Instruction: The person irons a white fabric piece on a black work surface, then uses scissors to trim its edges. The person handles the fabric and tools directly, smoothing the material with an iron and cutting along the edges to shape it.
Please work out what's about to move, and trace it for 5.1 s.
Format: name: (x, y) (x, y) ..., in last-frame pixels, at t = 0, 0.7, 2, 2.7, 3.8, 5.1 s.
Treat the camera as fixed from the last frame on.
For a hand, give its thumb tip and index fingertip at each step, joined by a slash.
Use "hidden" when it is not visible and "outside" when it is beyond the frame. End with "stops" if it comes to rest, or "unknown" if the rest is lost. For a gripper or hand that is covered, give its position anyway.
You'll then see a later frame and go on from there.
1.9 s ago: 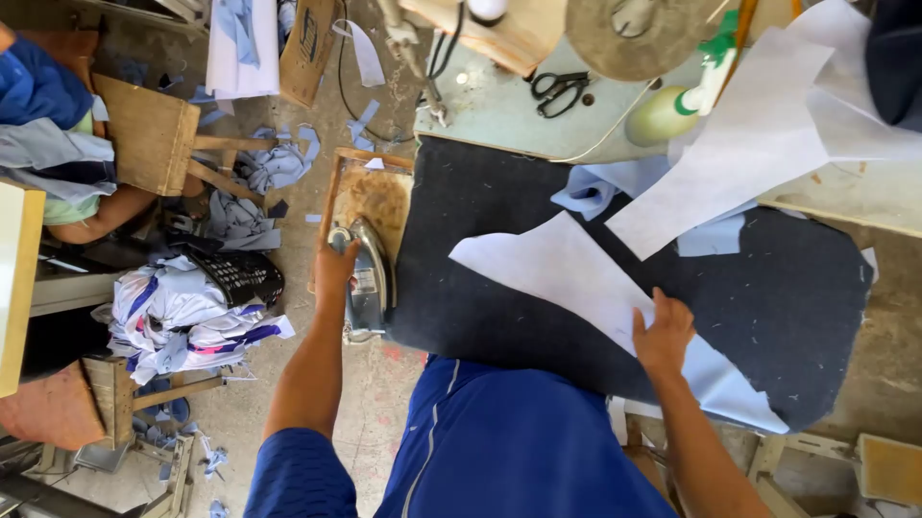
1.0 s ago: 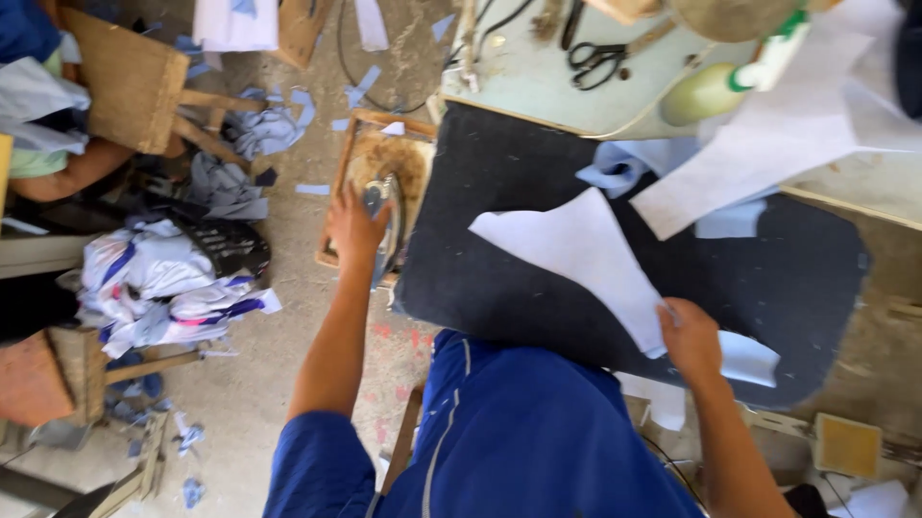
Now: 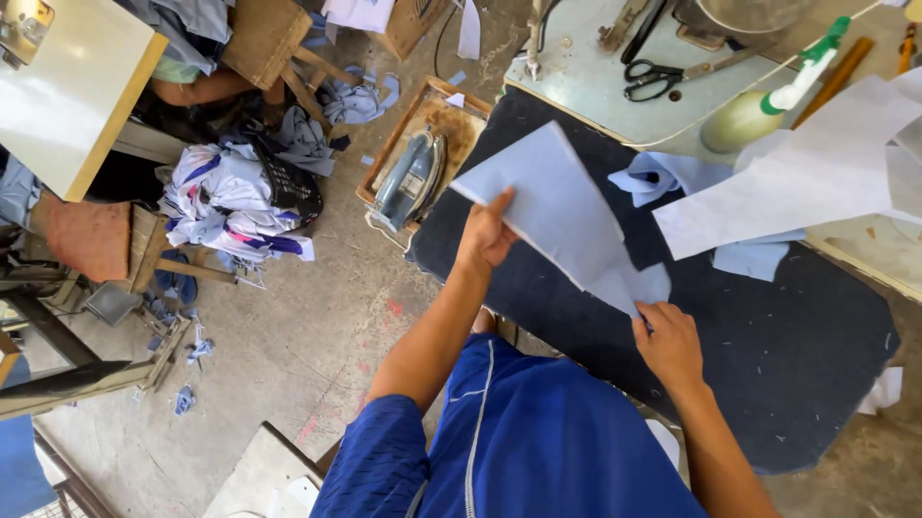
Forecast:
blue fabric piece with white backing: (559, 209) (546, 294) (510, 237) (905, 84) (889, 21) hidden
long light blue fabric strip: (670, 176) (670, 176) (670, 176) (670, 176) (670, 176) (644, 264)
white shaped fabric piece: (800, 170) (800, 170) (800, 170) (800, 170) (857, 185) (811, 332)
left hand: (512, 189)/(514, 189) (504, 258)/(507, 270) (474, 234)/(486, 229) (881, 75)/(891, 64) (898, 95)/(838, 85) (528, 295)/(533, 296)
right hand: (634, 315)/(636, 305) (645, 412)/(653, 403) (617, 259)/(617, 251) outside (889, 217)/(884, 212) (757, 332)/(767, 326)

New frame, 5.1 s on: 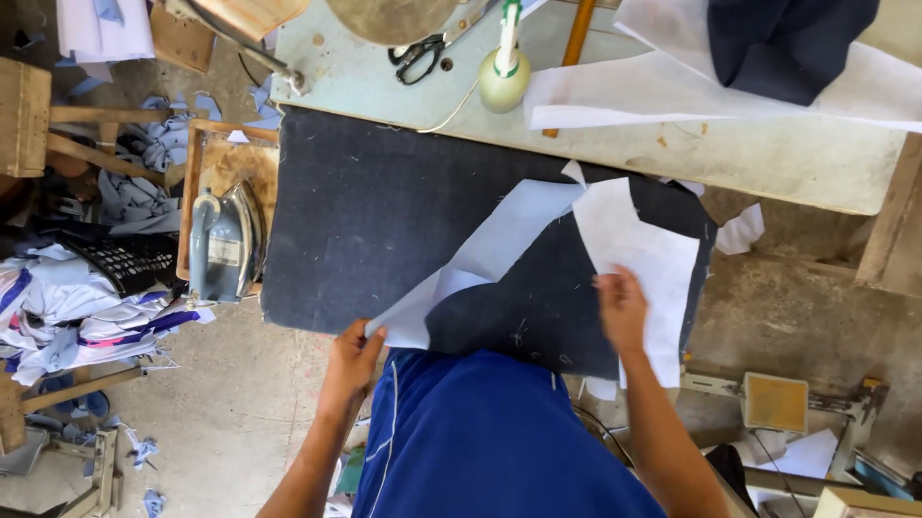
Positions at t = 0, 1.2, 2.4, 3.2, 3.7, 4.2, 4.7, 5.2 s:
long light blue fabric strip: (475, 262) (421, 265) (431, 280) (438, 286) (444, 281) (405, 275) (495, 305) (495, 305)
white shaped fabric piece: (644, 266) (640, 273) (640, 273) (640, 273) (634, 272) (560, 261) (415, 293) (373, 270)
left hand: (381, 331)/(386, 331) (268, 215)/(265, 213) (348, 239)/(334, 217) (396, 308)/(392, 285) (414, 304)/(410, 279) (457, 291)/(475, 299) (350, 273)/(375, 277) (332, 256)/(335, 258)
right hand: (604, 278)/(613, 268) (549, 316)/(567, 285) (602, 341)/(620, 325) (607, 342)/(612, 346) (661, 305)/(688, 295) (559, 325)/(555, 325) (436, 340)/(434, 338) (406, 323)/(406, 308)

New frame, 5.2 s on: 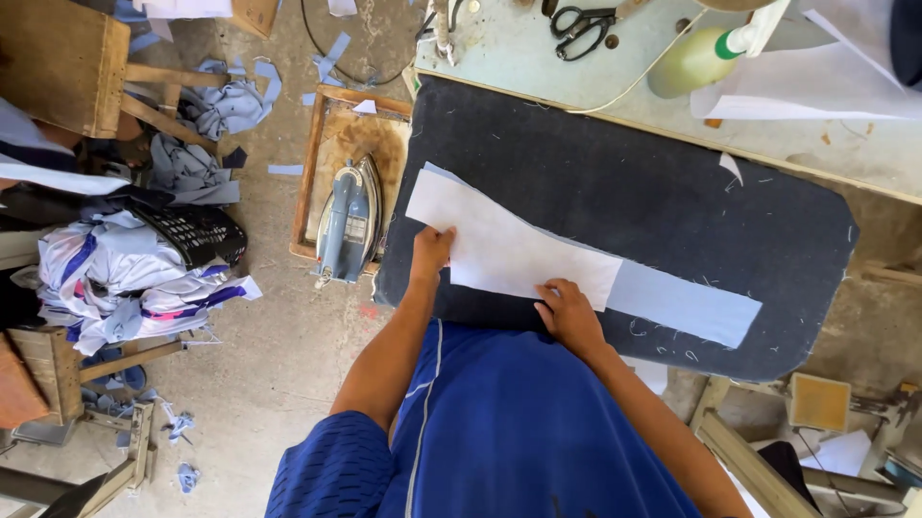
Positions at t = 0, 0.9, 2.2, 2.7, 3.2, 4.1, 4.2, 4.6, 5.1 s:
clothes iron: (349, 219) (349, 219) (349, 219) (358, 213) (354, 213) (445, 254) (452, 251) (440, 246) (433, 255)
left hand: (451, 231)/(448, 234) (421, 189)/(416, 196) (393, 191)/(382, 176) (372, 173)/(355, 151) (369, 179)/(359, 150) (479, 258)/(467, 219) (487, 256)/(472, 216) (470, 253)/(454, 211) (461, 260)/(446, 220)
right hand: (537, 304)/(535, 289) (530, 301)/(536, 270) (533, 301)/(536, 271) (530, 302)/(536, 271) (529, 303)/(534, 271) (528, 303)/(533, 273) (528, 300)/(533, 271) (607, 279)/(618, 276) (611, 261)/(615, 262)

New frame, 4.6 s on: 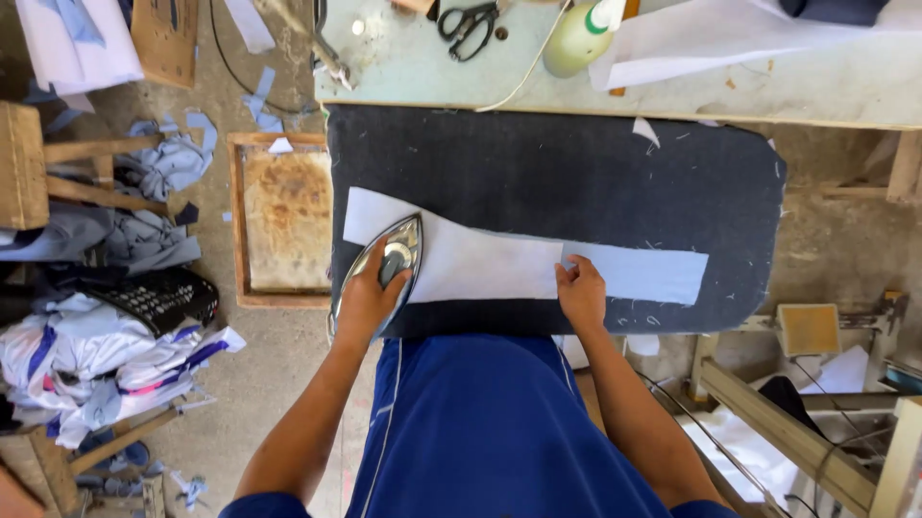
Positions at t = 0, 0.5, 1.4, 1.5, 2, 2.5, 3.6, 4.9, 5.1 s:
clothes iron: (383, 273) (378, 283) (372, 294) (355, 294) (335, 293) (390, 272) (371, 256) (395, 249) (380, 250)
left hand: (411, 275)/(387, 237) (403, 284)/(381, 248) (381, 286)/(355, 257) (359, 281)/(329, 256) (345, 283)/(312, 258) (407, 272)/(383, 239) (384, 239)/(350, 218) (414, 232)/(378, 213) (398, 233)/(362, 213)
right hand: (559, 267)/(571, 261) (560, 248)/(565, 248) (561, 298)/(561, 303) (560, 295)/(561, 300) (565, 289)/(565, 291) (541, 260)/(549, 243) (479, 281)/(498, 236) stops

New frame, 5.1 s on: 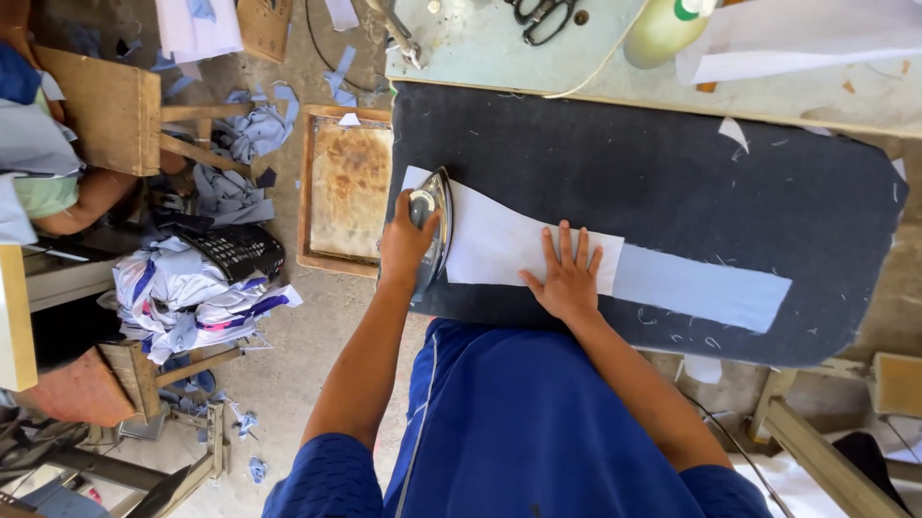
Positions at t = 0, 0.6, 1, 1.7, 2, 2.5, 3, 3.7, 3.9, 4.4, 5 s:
clothes iron: (425, 229) (405, 193) (402, 181) (428, 215) (460, 255) (470, 249) (518, 265) (610, 254) (613, 264) (615, 265) (594, 286)
left hand: (444, 214)/(412, 191) (422, 167)/(390, 158) (414, 153)/(386, 149) (447, 194)/(418, 189) (484, 237)/(451, 226) (486, 225)/(456, 215) (541, 257)/(512, 238) (639, 251)/(613, 229) (641, 259)/(614, 235) (647, 258)/(617, 234) (626, 283)/(596, 257)
right hand: (520, 272)/(545, 230) (534, 265)/(558, 225) (535, 257)/(562, 218) (537, 257)/(563, 217) (536, 258)/(563, 218) (580, 273)/(597, 234) (592, 279)/(607, 240) (815, 303)/(864, 299) (811, 302)/(858, 297) (850, 325)/(881, 308) outside

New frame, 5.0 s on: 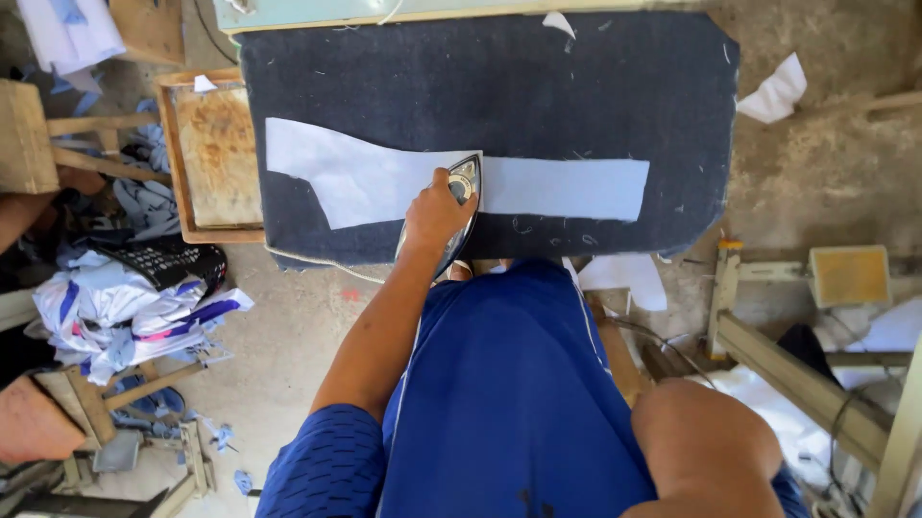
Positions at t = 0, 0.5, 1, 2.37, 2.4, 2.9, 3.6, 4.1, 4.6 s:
clothes iron: (449, 213) (435, 212) (401, 207) (322, 199) (329, 200) (346, 186) (388, 203) (383, 191) (398, 193)
left hand: (476, 203)/(448, 185) (464, 187)/(436, 175) (431, 179)/(405, 173) (342, 175)/(318, 169) (350, 180)/(326, 173) (363, 163)/(336, 160) (405, 182)/(377, 177) (405, 171)/(377, 165) (425, 173)/(396, 162)
right hand: (694, 417)/(669, 368) (731, 300)/(733, 303) (452, 163)/(432, 131) (432, 209)/(433, 166) (432, 209)/(433, 166) (463, 215)/(463, 172) (472, 217)/(471, 177) stops

